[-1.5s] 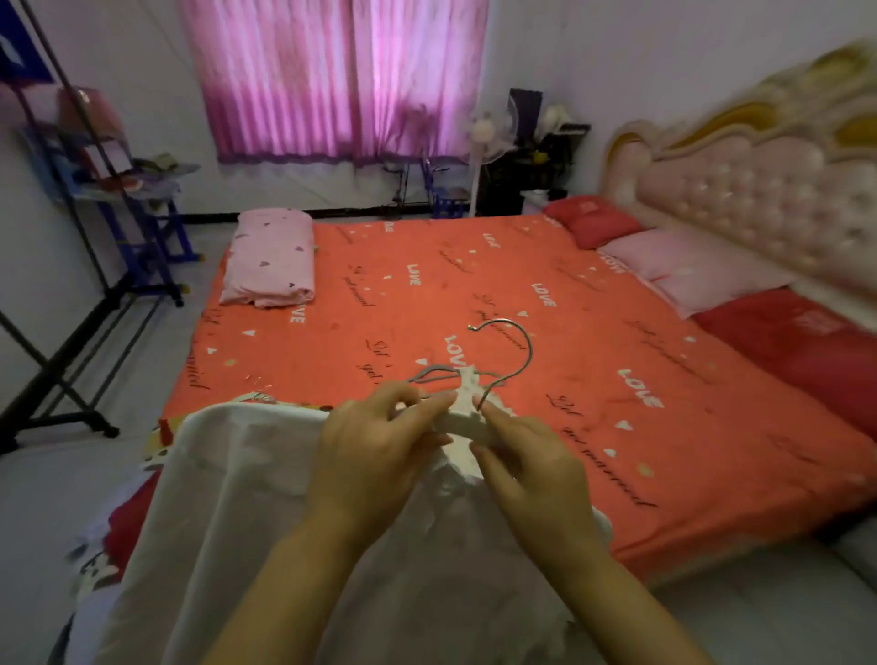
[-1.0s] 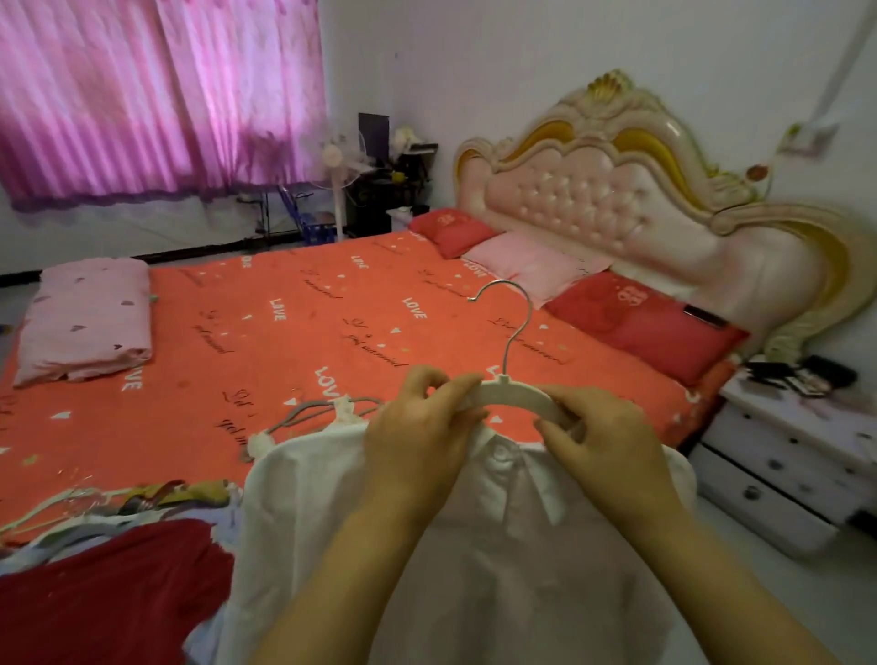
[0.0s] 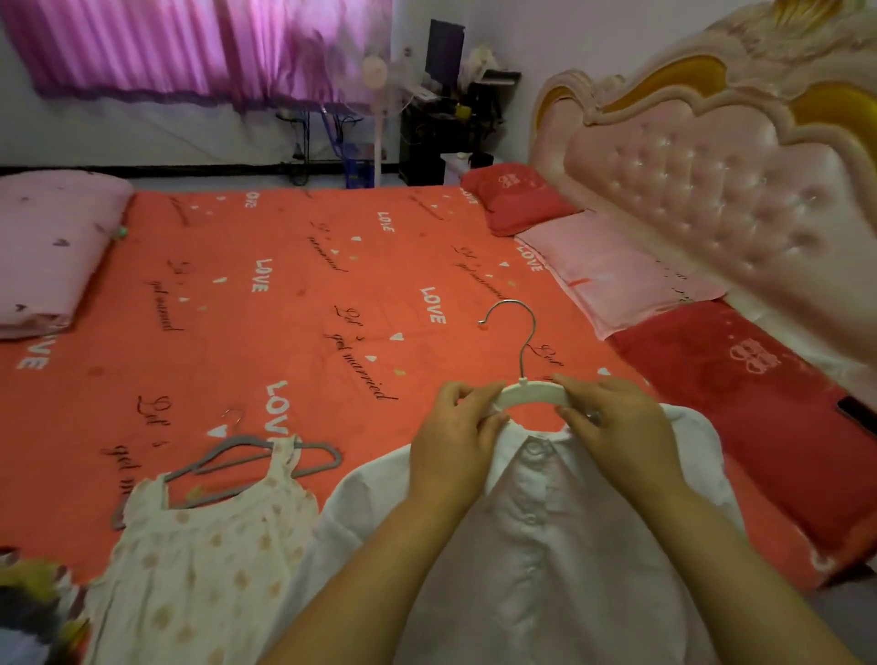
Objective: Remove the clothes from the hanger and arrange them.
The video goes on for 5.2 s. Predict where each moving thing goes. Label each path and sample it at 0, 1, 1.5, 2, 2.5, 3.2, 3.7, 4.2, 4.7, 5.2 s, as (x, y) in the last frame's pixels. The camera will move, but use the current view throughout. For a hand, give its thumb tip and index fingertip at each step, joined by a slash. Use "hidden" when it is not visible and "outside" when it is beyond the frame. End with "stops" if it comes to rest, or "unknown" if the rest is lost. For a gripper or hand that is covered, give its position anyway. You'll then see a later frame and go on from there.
plain white collared shirt on hanger: (528, 576) (456, 527) (456, 527) (456, 527) (476, 533) (451, 503) stops
left hand: (501, 412)/(505, 377) (414, 482)/(398, 457) (379, 577)/(359, 539) outside (451, 634)/(430, 584) outside/(331, 625) outside outside outside outside
right hand: (560, 414)/(554, 378) (458, 474)/(454, 458) (451, 558)/(444, 534) outside (472, 611)/(466, 590) (429, 635)/(420, 609) outside outside outside outside

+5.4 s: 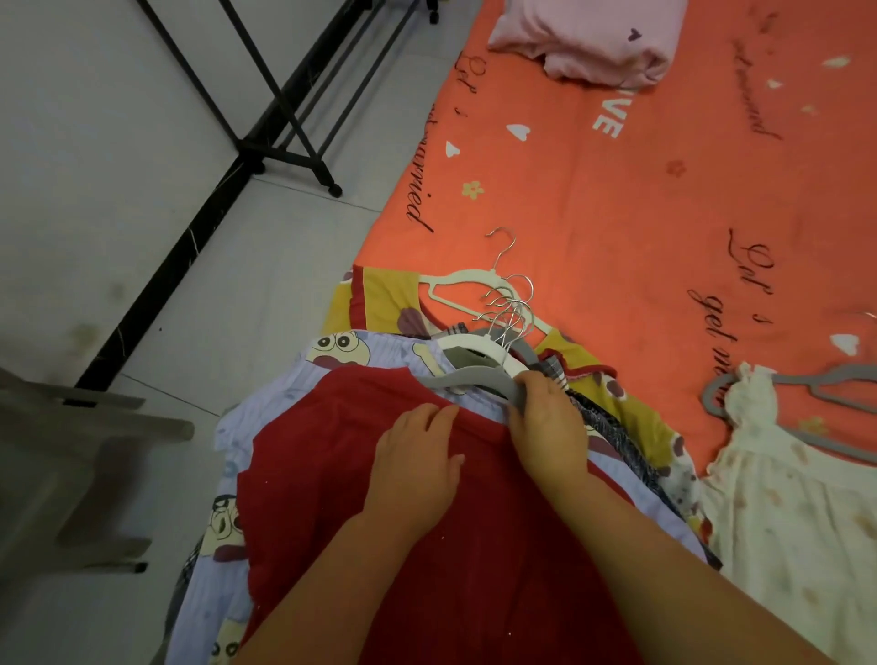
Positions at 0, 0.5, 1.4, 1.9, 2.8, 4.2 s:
dark red top on hanger: (459, 548) outside hidden hidden hidden hidden
left hand: (463, 439)/(452, 387) (465, 602)/(475, 498) unknown
right hand: (515, 394)/(516, 378) outside unknown

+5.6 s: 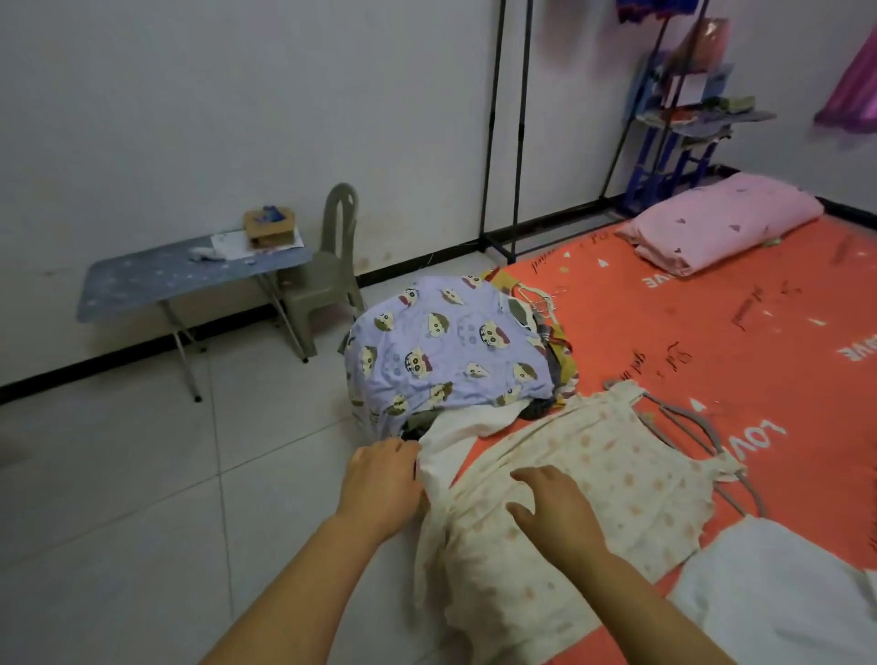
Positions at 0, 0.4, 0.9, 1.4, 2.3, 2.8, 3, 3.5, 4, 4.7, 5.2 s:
lavender cartoon-print top on hanger: (438, 350) (438, 350) (438, 350) (438, 350) (460, 332) (426, 294) (402, 286) (378, 341) (425, 421) (567, 390) (647, 426)
left hand: (421, 464)/(422, 442) (393, 371)/(396, 353) (409, 294)/(419, 281) (470, 283)/(479, 278) (494, 272)/(502, 261) (455, 237)/(469, 232) (432, 222)/(448, 222) (430, 262)/(448, 252) (518, 310)/(543, 293) (650, 302)/(673, 291) (682, 349)/(708, 342)
right hand: (501, 496)/(506, 463) (457, 395)/(465, 378) (454, 328)/(466, 320) (497, 307)/(506, 308) (505, 287)/(509, 283) (466, 251)/(474, 241) (446, 261)/(458, 249) (435, 338)/(451, 324) (570, 410)/(593, 389) (710, 362)/(730, 348) (738, 400)/(748, 392)

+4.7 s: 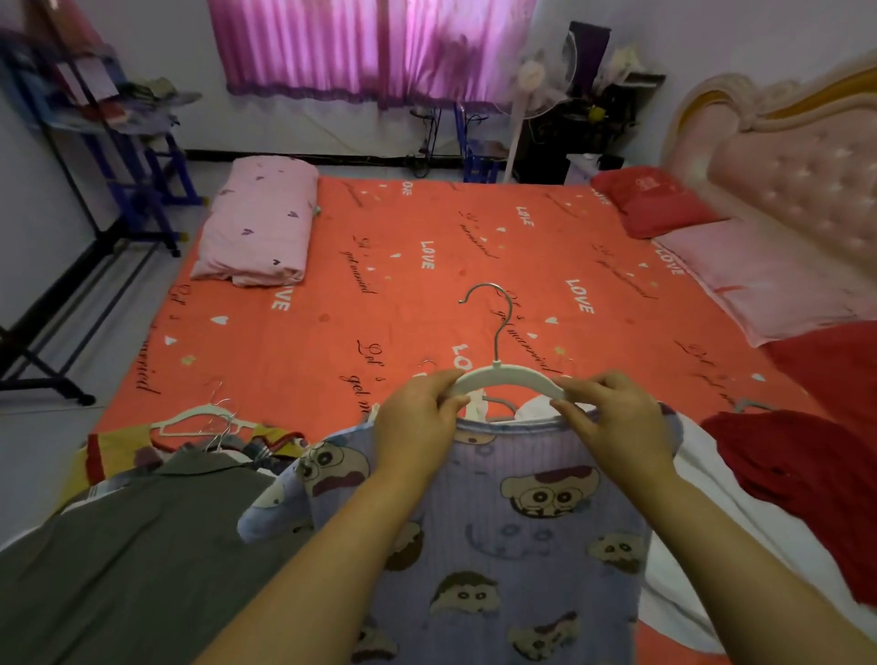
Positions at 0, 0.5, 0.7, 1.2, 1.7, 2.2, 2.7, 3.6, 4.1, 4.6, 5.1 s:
lavender cartoon-print top on hanger: (493, 555) (474, 455) (459, 466) (446, 498) stops
olive green collared shirt on hanger: (144, 569) (144, 569) (144, 569) (144, 569) (144, 569) (144, 569) (144, 569) (115, 599) outside outside outside
left hand: (461, 390)/(464, 361) (431, 369)/(437, 347) (422, 402)/(415, 375) (416, 450)/(406, 429) (332, 458)/(322, 443) (170, 504)/(164, 478) (137, 549)/(134, 522) (62, 516)/(22, 434) outside/(72, 566) outside outside
right hand: (558, 403)/(558, 380) (489, 371)/(487, 359) (470, 385)/(468, 377) (456, 449)/(453, 439) (390, 457)/(387, 433) (248, 493)/(255, 477) (217, 500)/(240, 456) (111, 531)/(124, 459) outside/(242, 618) outside outside

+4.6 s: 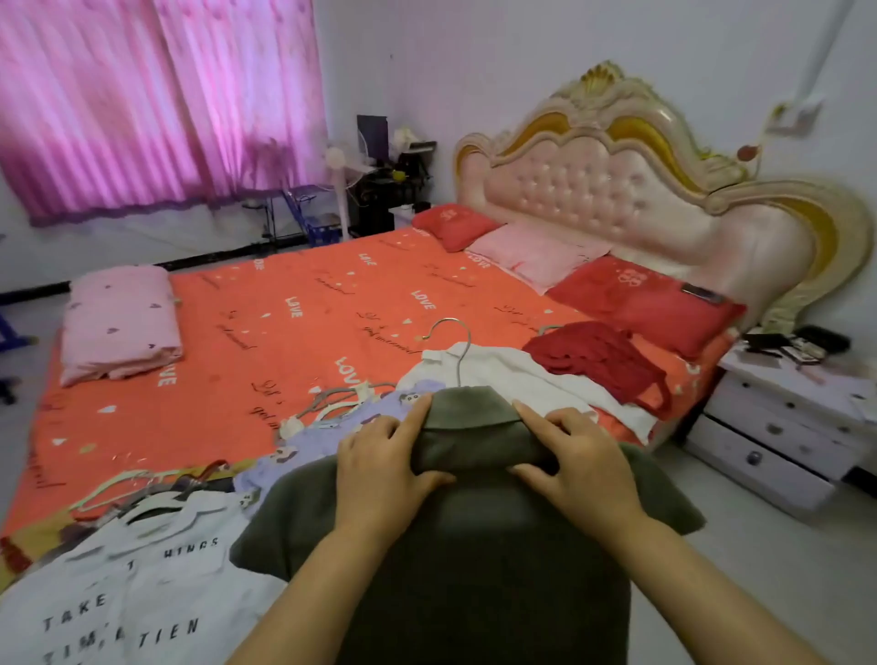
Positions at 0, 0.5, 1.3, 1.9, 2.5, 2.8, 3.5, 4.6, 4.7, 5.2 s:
olive green collared shirt on hanger: (480, 555) (620, 473) (726, 348) (680, 307) (620, 304) (590, 328) (595, 350) stops
left hand: (453, 466)/(423, 382) (606, 397)/(585, 331) (715, 301)/(695, 262) (666, 273)/(644, 248) (595, 275)/(575, 258) (561, 300)/(544, 289) (565, 314)/(546, 311) (596, 459)/(573, 470) (574, 479)/(549, 492) (413, 560)/(375, 579)
right hand: (512, 473)/(516, 404) (653, 404)/(660, 355) (745, 304)/(744, 275) (688, 275)/(680, 251) (613, 276)/(601, 262) (574, 298)/(564, 288) (577, 311)/(563, 306) (579, 427)/(545, 424) (557, 444)/(521, 440) (407, 511)/(367, 511)

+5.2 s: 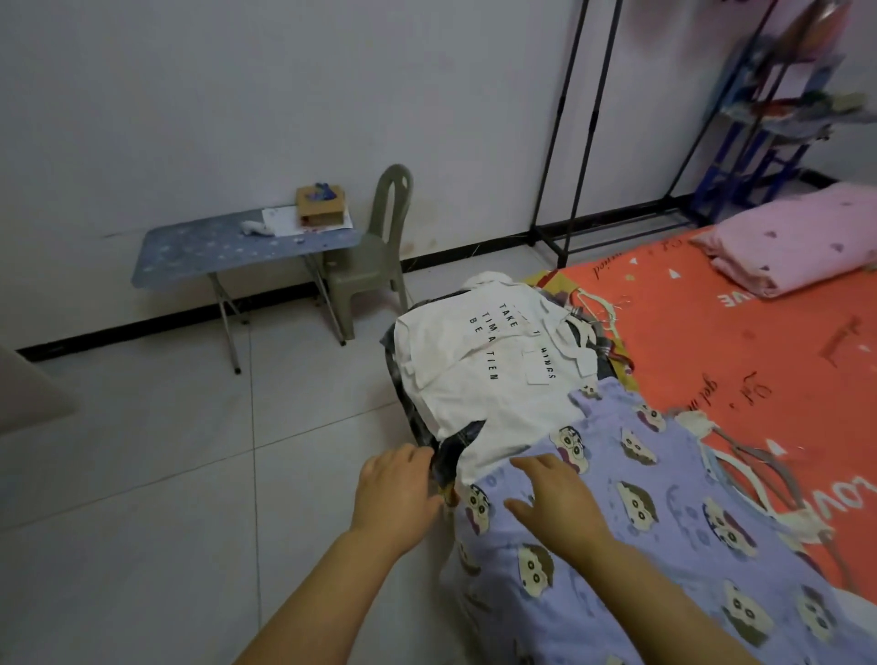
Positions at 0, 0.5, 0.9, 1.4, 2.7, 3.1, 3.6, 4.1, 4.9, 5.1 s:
white shirt with black lettering on hanger: (491, 359) (491, 359) (491, 359) (491, 359) (488, 312) (447, 303) (404, 393) (355, 597) outside outside
left hand: (443, 483)/(434, 445) (411, 334)/(417, 314) (457, 293)/(464, 277) (523, 293)/(531, 285) (529, 246)/(542, 245) (480, 227)/(494, 231) (433, 323)/(446, 315) (420, 551)/(454, 568) outside outside
right hand: (502, 491)/(508, 449) (459, 361)/(478, 343) (495, 328)/(514, 319) (550, 322)/(560, 321) (533, 253)/(535, 248) (485, 265)/(497, 252) (408, 393)/(417, 379) outside unknown

